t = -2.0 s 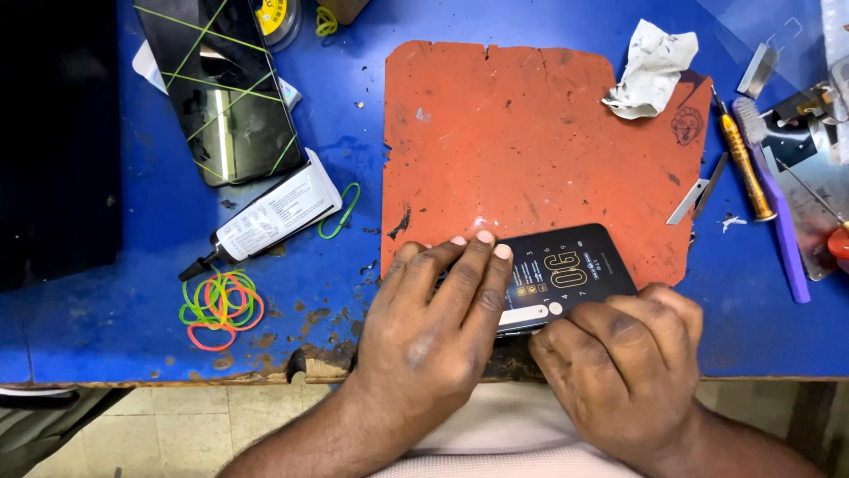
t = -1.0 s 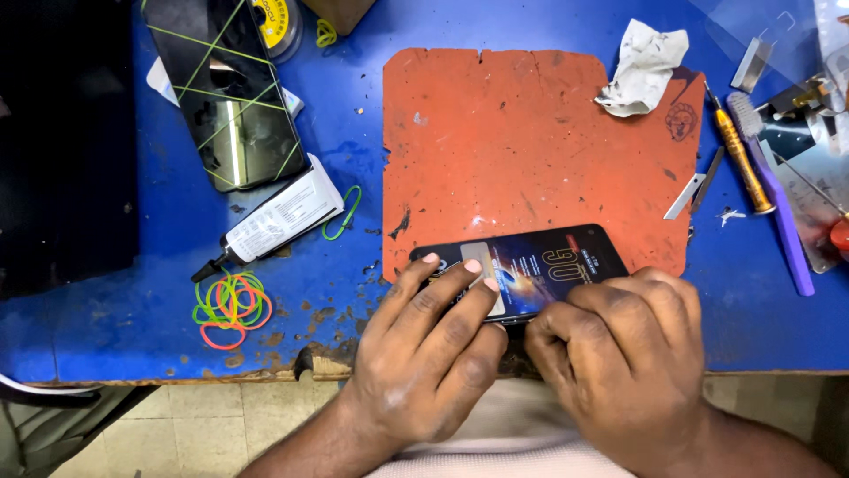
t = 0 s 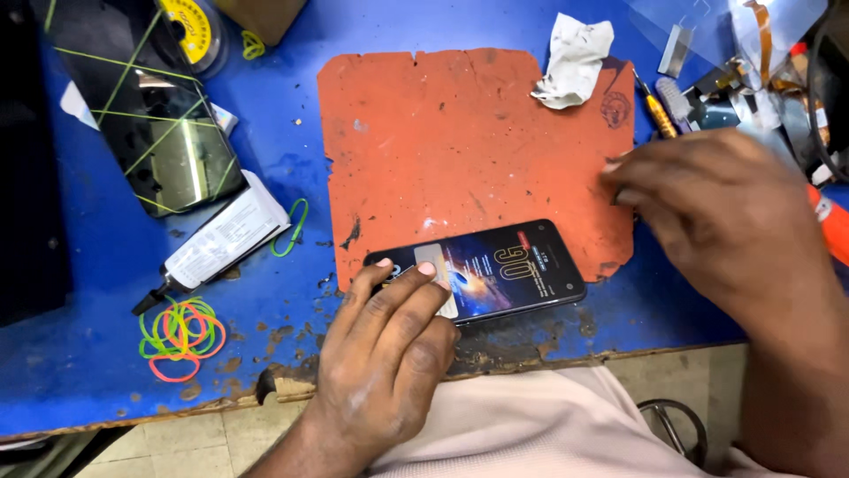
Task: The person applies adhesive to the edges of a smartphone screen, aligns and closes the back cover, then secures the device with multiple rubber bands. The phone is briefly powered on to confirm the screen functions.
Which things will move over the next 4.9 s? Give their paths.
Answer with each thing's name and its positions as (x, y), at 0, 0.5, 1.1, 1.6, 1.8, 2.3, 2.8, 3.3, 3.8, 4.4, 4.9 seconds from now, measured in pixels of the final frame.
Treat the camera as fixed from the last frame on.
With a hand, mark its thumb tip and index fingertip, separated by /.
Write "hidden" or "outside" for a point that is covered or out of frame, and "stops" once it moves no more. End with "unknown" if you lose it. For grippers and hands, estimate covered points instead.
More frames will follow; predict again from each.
black smartphone: (475, 275) (451, 276) (451, 269) (450, 261) (451, 260) (450, 263) (452, 265) (463, 276) (459, 287) (471, 326) (460, 390)
small silver blade: hidden hidden (479, 327) (468, 319) (470, 319) (478, 320) (477, 321) (626, 192) (633, 187) stops
left hand: (449, 323)/(439, 326) (427, 332)/(417, 326) (434, 335)/(423, 321) (435, 327)/(424, 316) (436, 328)/(426, 316) (434, 331)/(423, 317) (438, 330)/(425, 319) (449, 329)/(436, 300) (468, 336)/(449, 316) (441, 418)/(372, 314) (346, 388)/(365, 261)
right hand: (641, 191)/(634, 167) (619, 209)/(630, 194) (502, 336)/(487, 306) (487, 332)/(474, 297) (483, 328)/(471, 297) (493, 336)/(481, 298) (481, 329)/(469, 301) (612, 200)/(628, 193) (507, 323)/(511, 294) (524, 335)/(513, 316) (526, 447)/(540, 325)

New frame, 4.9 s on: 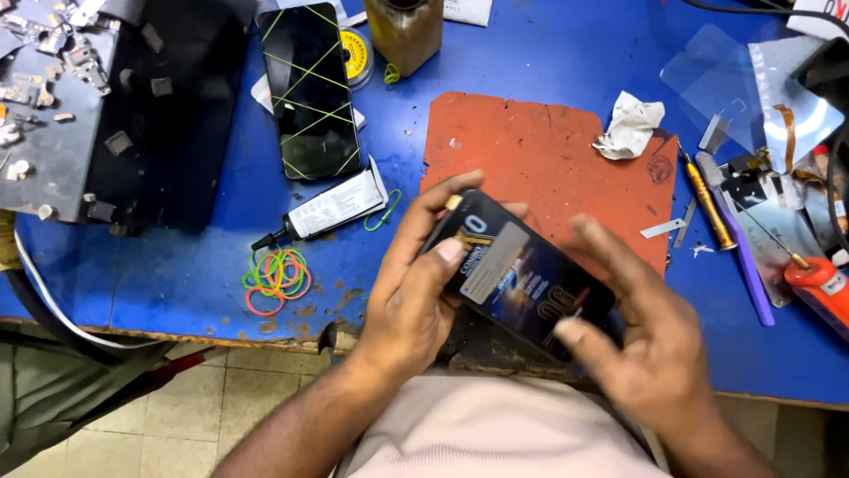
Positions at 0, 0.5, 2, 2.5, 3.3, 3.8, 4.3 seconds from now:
black smartphone: (520, 275) (547, 275) (532, 285) (533, 284) (531, 281) stops
left hand: (454, 242)/(476, 177) (485, 276)/(513, 208) (476, 272)/(518, 214) (479, 270)/(519, 204) (476, 265)/(516, 199) (482, 272)/(518, 220) (476, 274)/(507, 226)
right hand: (556, 339)/(580, 246) (595, 326)/(557, 236) (603, 278)/(491, 292) (603, 277)/(491, 287) (598, 274)/(490, 282) (603, 268)/(498, 277) (600, 267)/(498, 282)

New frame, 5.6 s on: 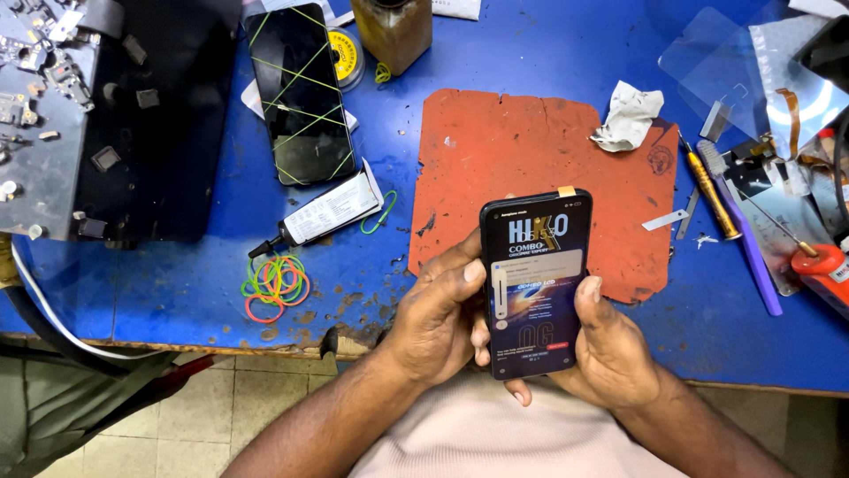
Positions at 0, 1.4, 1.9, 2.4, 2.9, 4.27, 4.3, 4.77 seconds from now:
black smartphone: (535, 284) (526, 280) (511, 280) (519, 253) (497, 244) (511, 243) (501, 242) (500, 236)
phone screen panel with mint green backing: hidden hidden hidden hidden hidden (697, 254) (720, 252) (758, 238)
left hand: (474, 265)/(521, 232) (478, 287)/(483, 259) (487, 285)/(478, 256) (484, 248)/(474, 194) (471, 250)/(456, 204) (610, 320)/(561, 135) (602, 313)/(536, 131) (503, 282)/(466, 173)
right hand: (604, 275)/(493, 288) (578, 301)/(583, 266) (563, 311)/(546, 269) (573, 284)/(588, 197) (609, 265)/(613, 231) (630, 308)/(664, 208) (645, 306)/(684, 201) (694, 284)/(746, 176)

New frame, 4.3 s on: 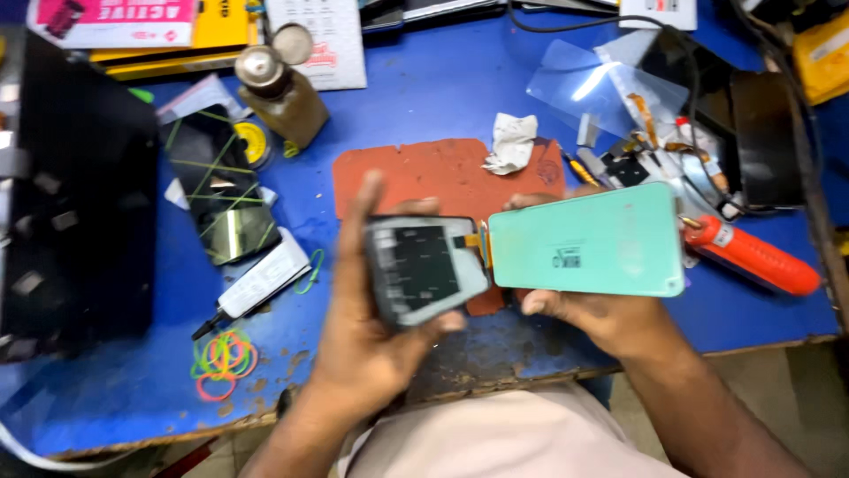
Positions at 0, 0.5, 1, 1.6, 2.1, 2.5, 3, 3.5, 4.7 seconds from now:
black smartphone: (427, 270) (434, 263) (455, 261) (449, 259) stops
phone screen panel with mint green backing: (588, 242) (618, 222) (596, 200) (580, 203) stops
black and white adhesive tube: (260, 279) (260, 279) (260, 279) (260, 280) (444, 311) (449, 273) (406, 265) stops
left hand: (466, 320)/(373, 182) (411, 308)/(353, 221) (393, 318)/(348, 240) (237, 312)/(194, 291) (321, 344)/(296, 325) (286, 317)/(282, 315) (350, 326)/(337, 315) stops
right hand: (525, 303)/(540, 206) (569, 275)/(590, 174) (628, 223)/(627, 187) (584, 233)/(608, 188) (442, 322)/(436, 287) (406, 285)/(407, 263) (370, 269)/(366, 245) stops

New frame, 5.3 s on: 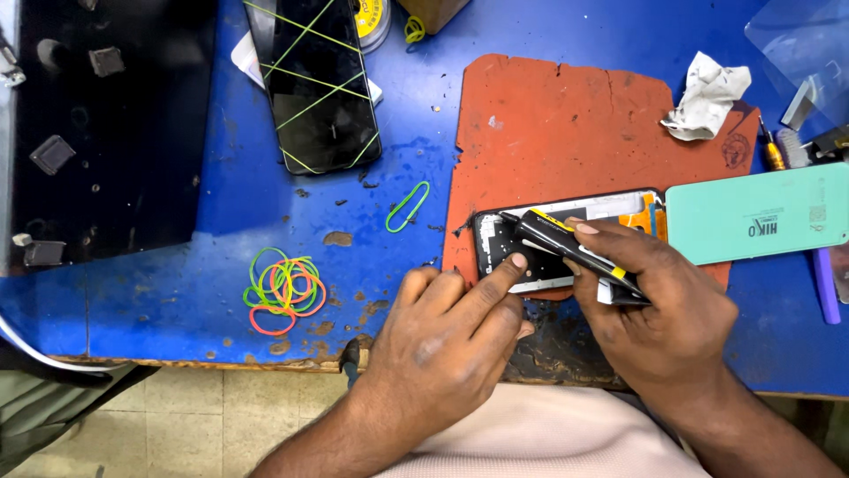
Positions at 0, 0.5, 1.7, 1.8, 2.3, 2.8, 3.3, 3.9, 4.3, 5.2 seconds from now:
black smartphone: (569, 242) (567, 241) (571, 241) (571, 241) (574, 244) (577, 243) (581, 244) (588, 257) (583, 257) (581, 252)
black and white adhesive tube: (578, 254) (584, 255) (619, 251) (625, 251) (665, 247) (714, 243) (751, 240) (691, 268) (576, 266) (567, 272)
left hand: (522, 332)/(511, 309) (524, 332)/(513, 306) (523, 333)/(516, 305) (526, 333)/(516, 307) (528, 332)/(519, 310) (530, 331)/(521, 310) (531, 333)/(522, 312) (532, 357)/(519, 341) (509, 384)/(492, 361) (511, 371)/(491, 352)
right hand: (572, 257)/(594, 231) (583, 261)/(604, 238) (618, 257)/(646, 236) (626, 256)/(651, 235) (667, 251)/(694, 228) (709, 247)/(749, 239) (739, 241)/(785, 237) (664, 267)/(714, 247) (571, 275)/(588, 247) (565, 282)/(583, 250)

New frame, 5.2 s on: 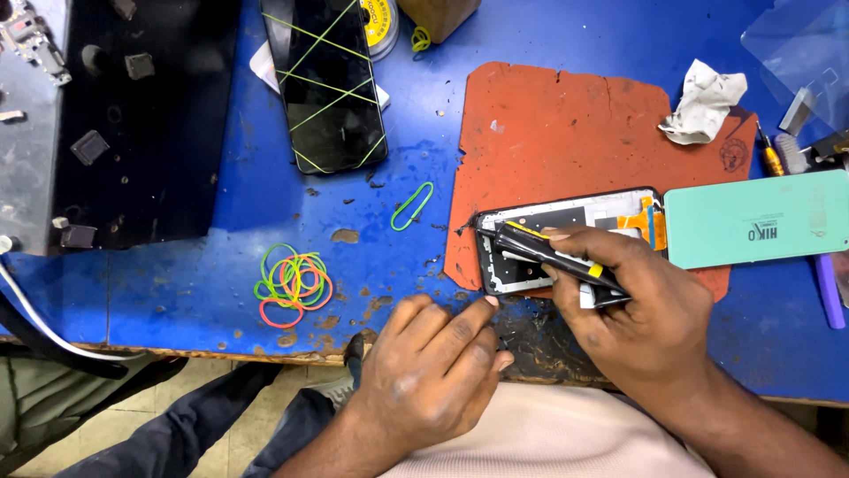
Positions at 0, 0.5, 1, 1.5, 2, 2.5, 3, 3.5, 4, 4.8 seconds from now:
black smartphone: (570, 239) (571, 239) (570, 240) (568, 243) (570, 245) (570, 248) (543, 235) (574, 248) stops
black and white adhesive tube: (557, 259) (559, 261) (562, 273) (562, 287) (569, 300) (579, 302) (579, 297) (579, 292) (588, 284) (591, 281)
left hand: (504, 356)/(484, 337) (503, 356)/(484, 340) (503, 357)/(484, 342) (502, 358)/(482, 342) (503, 359)/(484, 342) (502, 320)/(498, 281) (518, 273)/(507, 248) (509, 272)/(519, 247) (508, 264)/(518, 249) (507, 262)/(516, 247)
right hand: (556, 270)/(572, 237) (556, 272)/(573, 240) (561, 283)/(576, 252) (566, 295)/(578, 265) (570, 311)/(580, 282) (580, 313)/(581, 273) (517, 241)/(516, 204) (594, 315)/(585, 272) (597, 307)/(591, 265) (598, 305)/(594, 261)

